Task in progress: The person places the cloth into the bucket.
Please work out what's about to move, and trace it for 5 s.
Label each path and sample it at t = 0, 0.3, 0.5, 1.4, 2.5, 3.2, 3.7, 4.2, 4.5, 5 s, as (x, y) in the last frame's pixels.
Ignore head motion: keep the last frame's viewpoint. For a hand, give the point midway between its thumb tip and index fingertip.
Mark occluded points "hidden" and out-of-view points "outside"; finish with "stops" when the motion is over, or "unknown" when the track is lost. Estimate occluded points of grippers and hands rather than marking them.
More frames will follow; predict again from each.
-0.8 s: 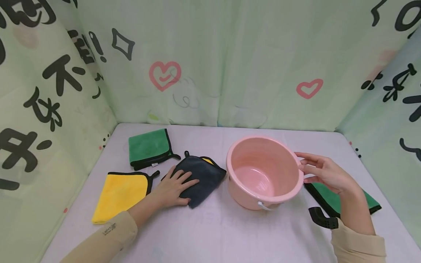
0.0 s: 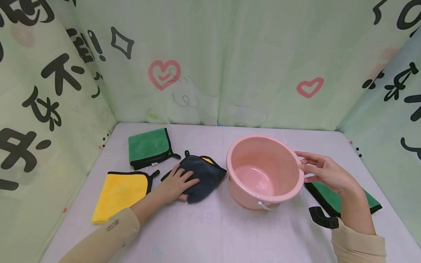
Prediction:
dark gray cloth: (197, 178) (196, 177) (196, 176) (195, 166) (232, 144) (264, 161) (267, 159) (267, 164) (266, 166) (264, 168)
left hand: (201, 188) (201, 186) (201, 185) (201, 171) (236, 149) (268, 167) (275, 173) (276, 177) stops

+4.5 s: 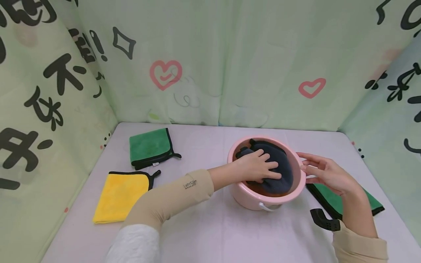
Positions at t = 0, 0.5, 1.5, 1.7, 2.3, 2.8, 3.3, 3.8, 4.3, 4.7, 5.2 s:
dark gray cloth: (268, 167) (266, 169) (263, 172) (260, 177) stops
left hand: (277, 179) (276, 180) (274, 183) (273, 182) (258, 161) (217, 162) (170, 169) (141, 189) (134, 202) (132, 204) (130, 205)

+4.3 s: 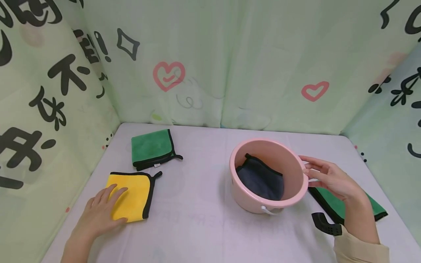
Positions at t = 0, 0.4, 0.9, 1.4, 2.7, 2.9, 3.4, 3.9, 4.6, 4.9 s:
yellow cloth: (128, 197) (128, 197) (127, 197) (129, 196) (132, 188) (135, 184) (146, 168) (164, 159) (204, 144) (225, 142)
left hand: (135, 203) (133, 205) (131, 205) (132, 202) (132, 192) (134, 186) (144, 171) (162, 160) (198, 144) (217, 139)

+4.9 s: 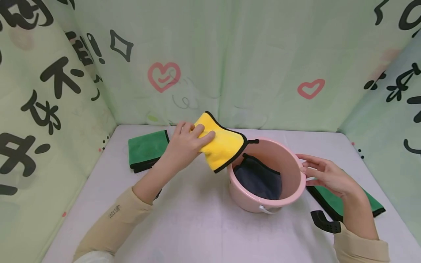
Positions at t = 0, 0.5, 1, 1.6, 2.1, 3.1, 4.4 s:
yellow cloth: (220, 142) (252, 154) (265, 166) (265, 170) (265, 173) (263, 175) (259, 173)
left hand: (213, 139) (244, 147) (258, 155) (265, 165) (268, 170) (263, 179) (249, 153)

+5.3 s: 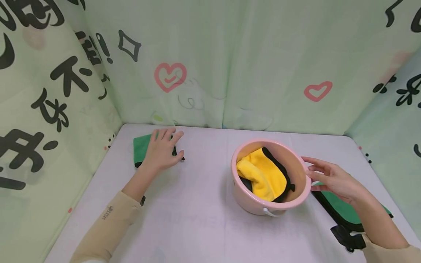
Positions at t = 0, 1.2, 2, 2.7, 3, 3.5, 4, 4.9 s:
green cloth with black trim: (151, 149) (155, 147) (155, 145) (155, 145) (156, 144) (165, 141) (187, 133) (238, 137)
left hand: (189, 142) (162, 155) (165, 154) (165, 153) (165, 151) (171, 143) (189, 131) (235, 130)

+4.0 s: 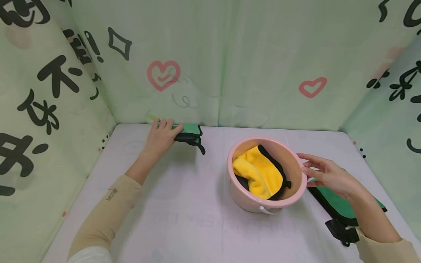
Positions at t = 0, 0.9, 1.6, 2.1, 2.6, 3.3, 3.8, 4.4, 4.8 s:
green cloth with black trim: (182, 133) (233, 136) (261, 158) (265, 161) (266, 161) (266, 165) (264, 167) stops
left hand: (184, 130) (230, 129) (259, 151) (269, 159) (271, 165) (276, 175) (275, 180) (274, 184) (274, 183)

